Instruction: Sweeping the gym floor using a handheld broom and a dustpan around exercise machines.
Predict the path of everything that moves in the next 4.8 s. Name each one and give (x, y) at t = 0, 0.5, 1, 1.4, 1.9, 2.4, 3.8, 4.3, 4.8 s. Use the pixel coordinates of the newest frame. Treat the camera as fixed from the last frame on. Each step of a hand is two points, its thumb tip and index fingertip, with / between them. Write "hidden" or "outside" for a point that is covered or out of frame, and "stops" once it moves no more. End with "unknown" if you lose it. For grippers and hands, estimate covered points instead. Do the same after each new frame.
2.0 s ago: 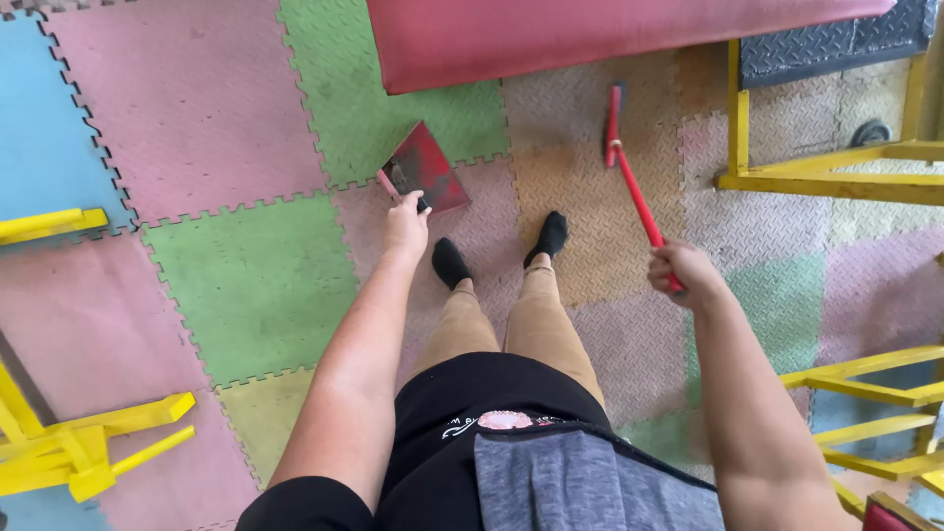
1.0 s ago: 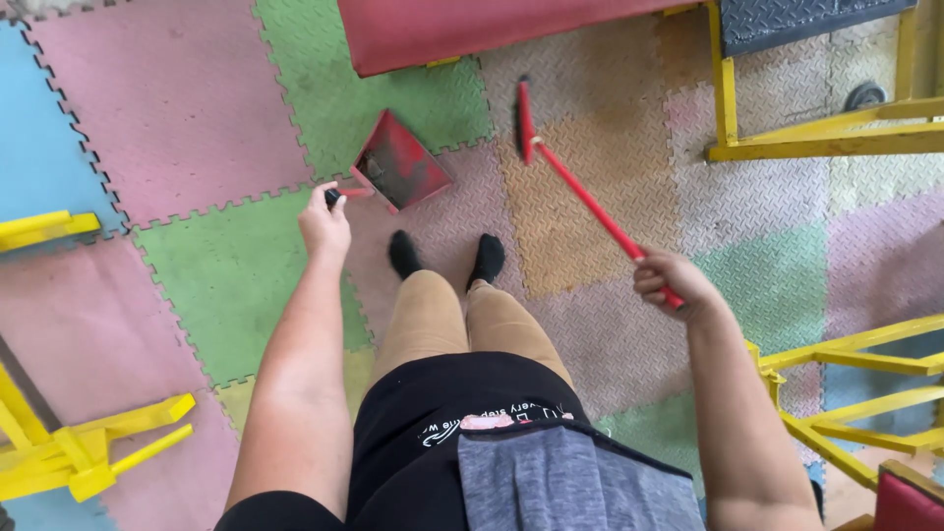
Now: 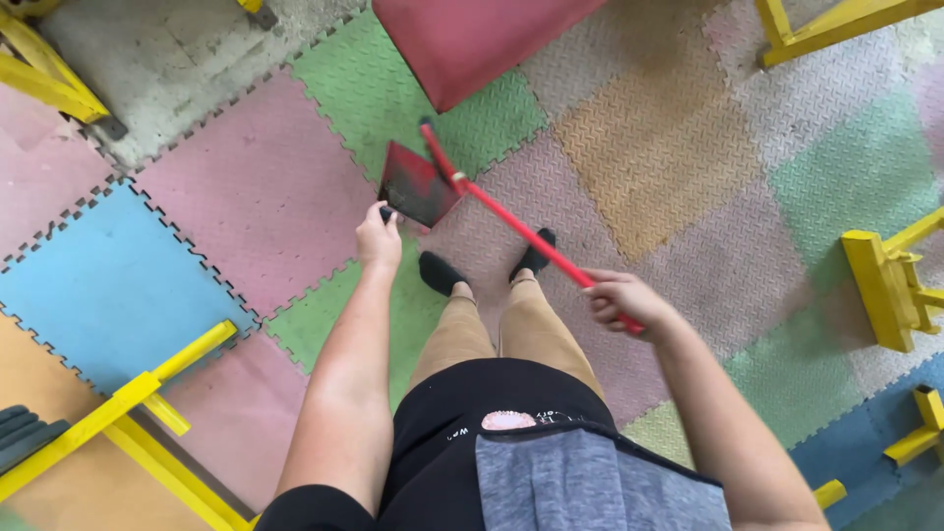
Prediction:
red broom with black bristles: (499, 211) (512, 177) (364, 216) (314, 114) (318, 35) (283, 49) (231, 172) (216, 138) (236, 183)
red long-handled dustpan: (416, 187) (393, 189) (339, 204) (314, 201) (306, 142) (297, 153) (226, 225) (240, 224) (246, 228)
left hand: (394, 214)/(384, 202) (372, 223)/(363, 211) (313, 252)/(300, 244) (311, 247)/(299, 241) (324, 191)/(311, 189) (310, 213)/(297, 212) (252, 254)/(234, 252) (268, 245)/(257, 244) (262, 266)/(258, 266)
right hand: (589, 293)/(576, 269) (529, 260)/(525, 254) (455, 301)/(442, 272) (408, 157)/(404, 158) (400, 85)/(402, 87) (403, 4)/(391, 20) (341, 213)/(320, 187) (323, 178)/(310, 153) (345, 186)/(334, 167)

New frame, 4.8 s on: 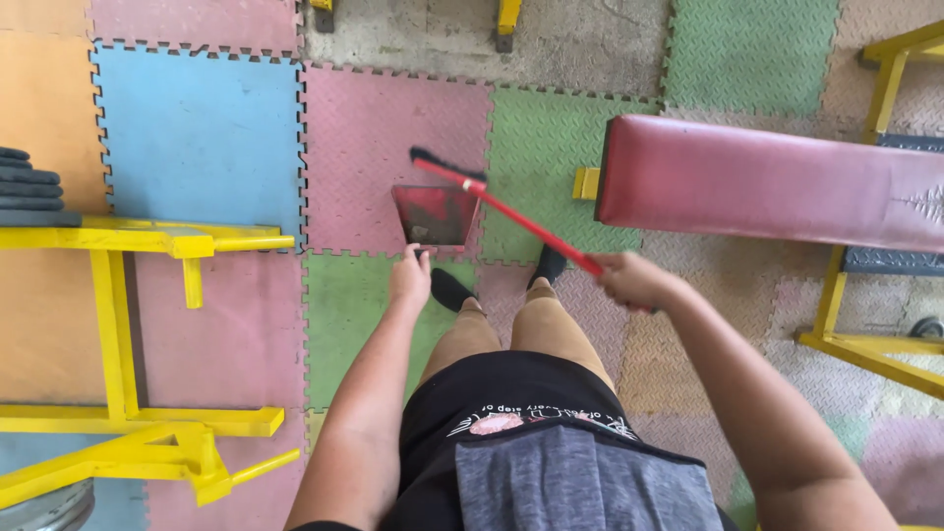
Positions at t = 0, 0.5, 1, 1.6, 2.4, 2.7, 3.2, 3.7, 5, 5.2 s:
red broom with black bristles: (504, 209) (460, 127) (411, 201) (392, 194) (378, 135) (365, 243) (498, 162) (688, 73) (831, 33) outside
red long-handled dustpan: (435, 215) (395, 224) (366, 222) (361, 217) (349, 228) (343, 241) (402, 188) (558, 61) outside outside
left hand: (426, 252)/(417, 247) (372, 267)/(363, 263) (370, 258)/(359, 253) (363, 259)/(351, 251) (330, 281)/(321, 276) (328, 277)/(321, 273) (363, 232)/(356, 227) (490, 92)/(484, 85) outside outside
right hand: (595, 281)/(583, 254) (492, 194)/(489, 188) (512, 248)/(499, 227) (475, 273)/(462, 238) (432, 203)/(430, 189) (463, 297)/(440, 273) (561, 263)/(553, 257) (710, 133)/(715, 138) (774, 62)/(765, 65) (694, 3)/(687, 13)

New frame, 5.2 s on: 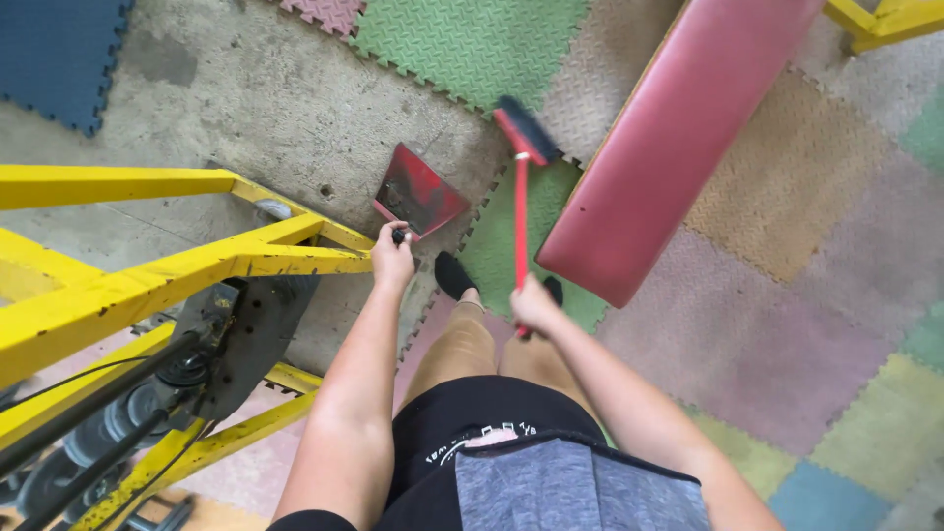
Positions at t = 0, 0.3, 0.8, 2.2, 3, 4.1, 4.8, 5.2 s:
red broom with black bristles: (521, 199) (447, 234) (558, 70) outside outside outside outside outside
red long-handled dustpan: (417, 193) (413, 192) (422, 161) (442, 48) (413, 69) outside outside outside
left hand: (408, 234)/(403, 225) (400, 231)/(393, 220) (385, 208)/(379, 201) (444, 115)/(427, 91) (423, 110)/(411, 98) (307, 46)/(299, 31) (317, 34)/(303, 19) (306, 34)/(278, 23)
right hand: (519, 292)/(518, 284) (529, 300)/(534, 303) (606, 187)/(600, 164) outside (580, 34)/(564, 30) outside outside outside

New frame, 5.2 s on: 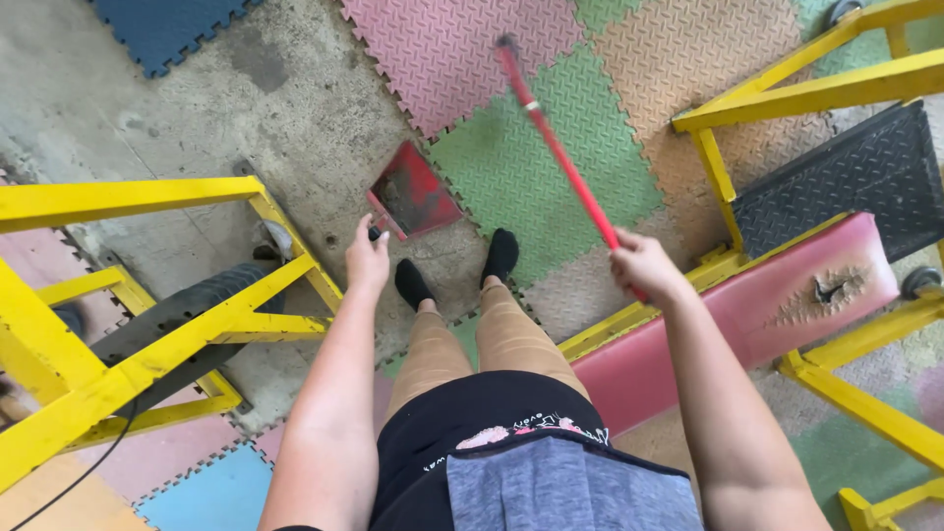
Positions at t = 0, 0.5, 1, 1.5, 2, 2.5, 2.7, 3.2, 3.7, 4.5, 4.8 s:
red broom with black bristles: (558, 150) (415, 243) (426, 199) outside outside outside outside (362, 46) outside outside outside
red long-handled dustpan: (410, 195) (383, 209) (349, 199) (330, 93) (348, 31) (346, 38) (336, 34) (299, 25) (280, 29) (267, 24) (286, 14)
left hand: (384, 233)/(368, 213) (374, 243)/(369, 219) (298, 218)/(294, 204) (279, 130)/(273, 111) (304, 70)/(299, 49) (282, 81)/(276, 62) (255, 75)/(251, 57) (272, 53)/(267, 35) (253, 70)/(237, 41) (273, 103)/(236, 30) (284, 101)/(241, 31)
right hand: (615, 257)/(605, 227) (456, 344)/(455, 317) (476, 306)/(473, 276) (571, 83)/(563, 70) (559, 47)/(553, 52) (554, 81)/(540, 67) (591, 33)/(582, 17) (407, 138)/(413, 124) (517, 75)/(512, 62) (435, 79)/(434, 66) outside

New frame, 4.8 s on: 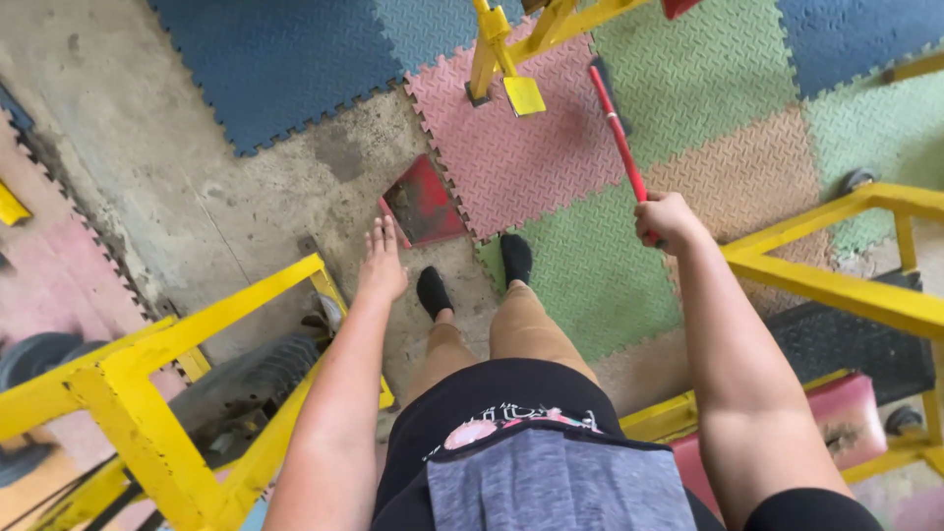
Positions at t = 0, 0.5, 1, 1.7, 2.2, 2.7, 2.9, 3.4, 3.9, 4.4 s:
red broom with black bristles: (622, 145) (463, 218) (609, 159) (383, 247) (344, 155) outside outside (294, 64) (293, 34) outside
red long-handled dustpan: (420, 204) (420, 206) (410, 207) (366, 224) (310, 208) (290, 129) (283, 110) (277, 118) (279, 126) (283, 133)
left hand: (405, 270)/(383, 216) (413, 262)/(383, 218) (404, 256)/(381, 218) (342, 244)/(335, 234) (291, 245)/(280, 235) (276, 198)/(263, 191) (278, 191)/(264, 181) (294, 160)/(280, 154) (306, 174)/(289, 163) (306, 196)/(293, 194)
right hand: (636, 218)/(630, 204) (531, 278)/(514, 273) (668, 232)/(653, 217) (455, 307)/(446, 299) (417, 211)/(411, 214) (406, 22)/(406, 24) outside (385, 44)/(379, 46) (384, 61)/(380, 57) outside

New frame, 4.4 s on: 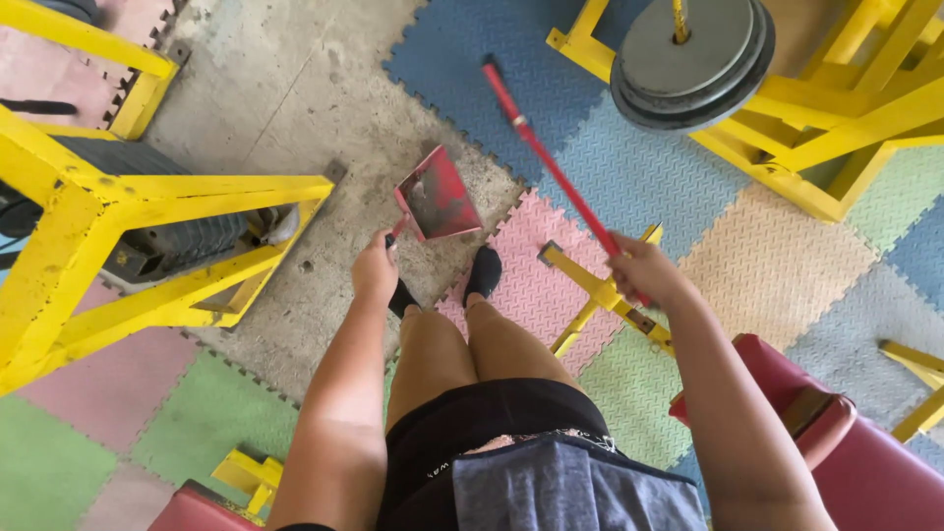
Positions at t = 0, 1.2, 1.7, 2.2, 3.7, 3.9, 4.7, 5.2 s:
red broom with black bristles: (552, 167) (433, 265) (412, 283) (353, 340) (273, 520) outside outside outside
red long-handled dustpan: (437, 198) (346, 275) (320, 292) (318, 291) outside outside outside outside
left hand: (393, 246)/(388, 232) (328, 320)/(320, 304) (325, 329)/(311, 317) (332, 330)/(326, 319) outside outside outside outside
right hand: (609, 260)/(604, 232) (459, 350)/(460, 347) (483, 377)/(481, 344) (403, 421)/(403, 385) (347, 482)/(343, 468) (302, 520)/(301, 500) outside outside

